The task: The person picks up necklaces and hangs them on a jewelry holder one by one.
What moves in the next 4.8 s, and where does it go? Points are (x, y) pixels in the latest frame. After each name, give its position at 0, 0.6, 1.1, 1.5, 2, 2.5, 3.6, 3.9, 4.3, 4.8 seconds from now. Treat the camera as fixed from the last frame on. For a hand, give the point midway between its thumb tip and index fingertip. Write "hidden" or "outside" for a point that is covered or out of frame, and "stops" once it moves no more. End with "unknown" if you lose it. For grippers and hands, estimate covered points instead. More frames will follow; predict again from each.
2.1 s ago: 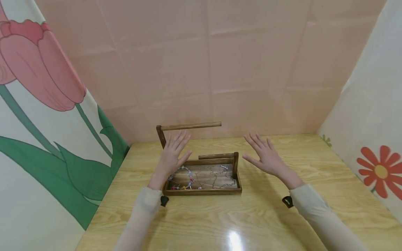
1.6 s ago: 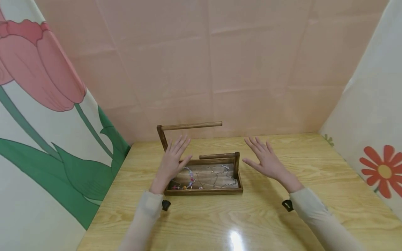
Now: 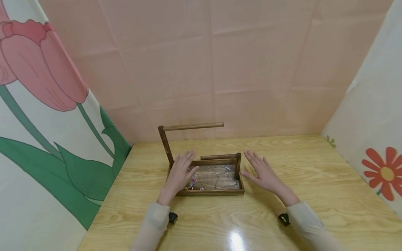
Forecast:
left hand: (204, 160) (206, 163) (210, 166) (214, 167) (217, 168) (219, 169) (224, 173) (224, 174) (225, 175) (226, 177)

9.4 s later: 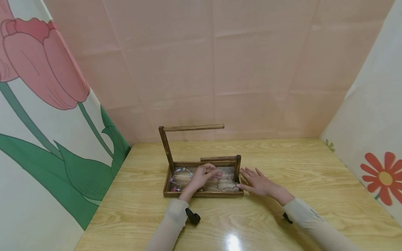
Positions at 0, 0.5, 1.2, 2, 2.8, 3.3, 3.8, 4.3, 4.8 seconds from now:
thin silver chain necklace: (227, 181) (227, 181) (227, 181) (227, 182) (226, 182) (225, 182) (222, 181) (216, 180) (213, 178)
left hand: (225, 171) (226, 172) (227, 172) (225, 171) (226, 170) (225, 168) (221, 165) (217, 162) (215, 160)

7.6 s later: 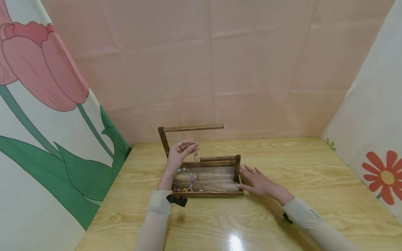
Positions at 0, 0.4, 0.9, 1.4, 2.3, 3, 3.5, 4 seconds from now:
thin silver chain necklace: (197, 165) (199, 163) (201, 162) (204, 160) (209, 159) (213, 158) (219, 157) (219, 155)
left hand: (202, 145) (203, 142) (206, 141) (210, 139) (217, 139) (222, 138) (225, 136) (227, 135)

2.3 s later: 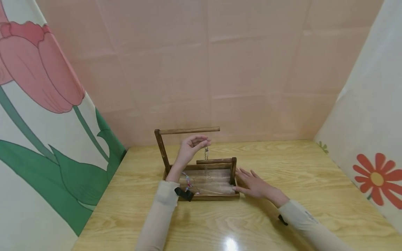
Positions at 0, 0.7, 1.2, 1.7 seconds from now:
thin silver chain necklace: (207, 161) (211, 161) (216, 160) (217, 157)
left hand: (214, 141) (220, 140) (222, 138) (224, 137)

